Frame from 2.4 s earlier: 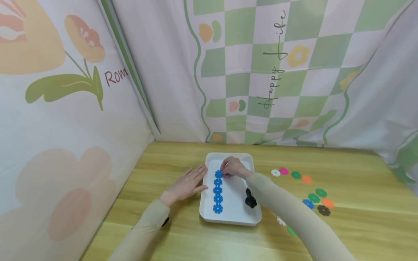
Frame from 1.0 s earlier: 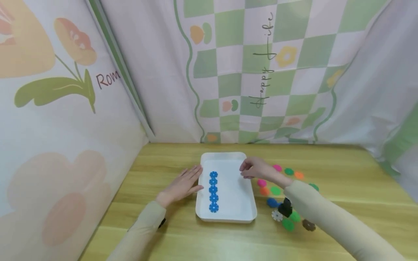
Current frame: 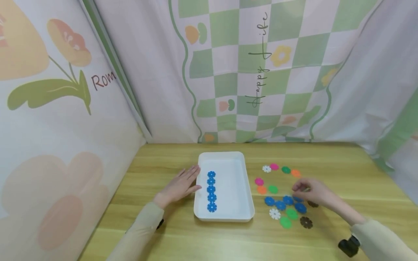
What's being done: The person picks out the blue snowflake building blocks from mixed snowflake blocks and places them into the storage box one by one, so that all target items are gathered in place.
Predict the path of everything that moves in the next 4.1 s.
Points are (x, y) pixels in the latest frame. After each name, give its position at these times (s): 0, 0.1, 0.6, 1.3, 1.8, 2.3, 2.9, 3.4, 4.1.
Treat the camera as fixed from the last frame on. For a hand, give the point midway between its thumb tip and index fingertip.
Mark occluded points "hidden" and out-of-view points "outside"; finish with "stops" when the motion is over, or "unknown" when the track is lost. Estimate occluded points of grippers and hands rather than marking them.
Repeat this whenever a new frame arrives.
blue snowflake block: (300, 207) (300, 207) (300, 207) (301, 207) (295, 204) (273, 195) (245, 191) (233, 194) (231, 204)
right hand: (301, 194) (304, 196) (310, 206) (311, 209) (307, 202) (284, 193) (257, 189) (244, 191) (241, 200)

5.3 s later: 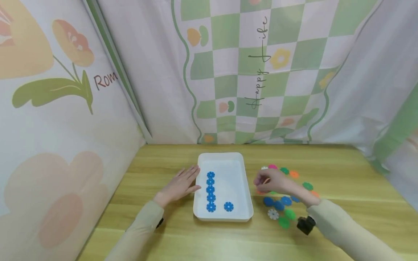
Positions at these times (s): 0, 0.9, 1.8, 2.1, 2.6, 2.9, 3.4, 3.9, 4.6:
blue snowflake block: (296, 199) (296, 197) (297, 197) (297, 197) (283, 189) (267, 185) (240, 185) (229, 190) (228, 196)
right hand: (265, 188) (305, 197) (306, 197) (307, 196) (293, 188) (277, 184) (252, 184) (240, 187) (239, 193)

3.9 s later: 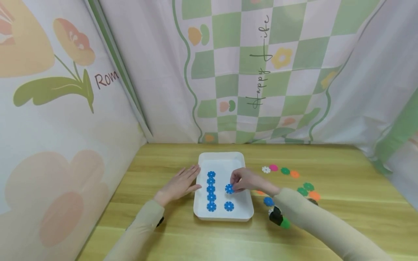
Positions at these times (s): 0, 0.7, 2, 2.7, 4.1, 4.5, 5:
blue snowflake block: (287, 201) (287, 201) (287, 201) (287, 201) (287, 200) (286, 197) (272, 189)
right hand: (241, 187) (239, 193) (250, 184) (287, 191) (297, 201) (297, 196) (284, 187)

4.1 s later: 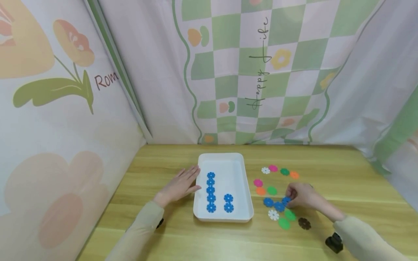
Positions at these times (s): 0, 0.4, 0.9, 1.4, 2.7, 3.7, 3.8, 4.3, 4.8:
blue snowflake block: (287, 200) (286, 198) (272, 189) (247, 181) (227, 188) stops
right hand: (296, 201) (297, 196) (283, 188) (259, 179) (238, 185) (239, 182) (240, 180) (262, 182) (282, 196)

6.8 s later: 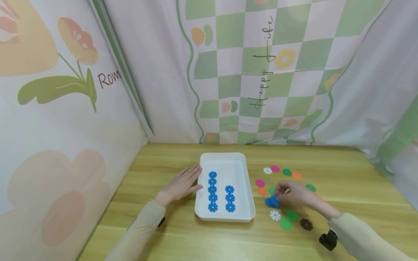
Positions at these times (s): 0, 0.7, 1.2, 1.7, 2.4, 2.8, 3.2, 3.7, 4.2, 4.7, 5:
blue snowflake block: (275, 199) (251, 178) (234, 174) (229, 179) stops
right hand: (285, 198) (262, 176) (245, 171) (241, 176) (240, 177) (241, 177) (240, 176) (252, 173) (272, 187) (281, 200) (280, 203)

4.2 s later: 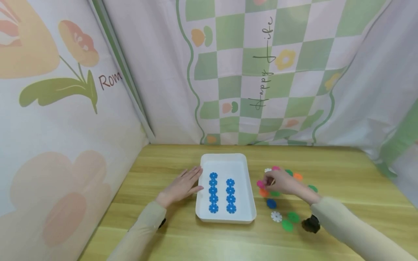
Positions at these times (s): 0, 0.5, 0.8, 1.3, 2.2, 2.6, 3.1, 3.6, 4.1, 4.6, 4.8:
blue snowflake block: (271, 204) (271, 204) (270, 203) (271, 203) (257, 177) (241, 168) (231, 170) (230, 172) stops
right hand: (273, 188) (282, 201) (281, 204) (281, 205) (267, 176) (252, 166) (242, 168) (241, 170) stops

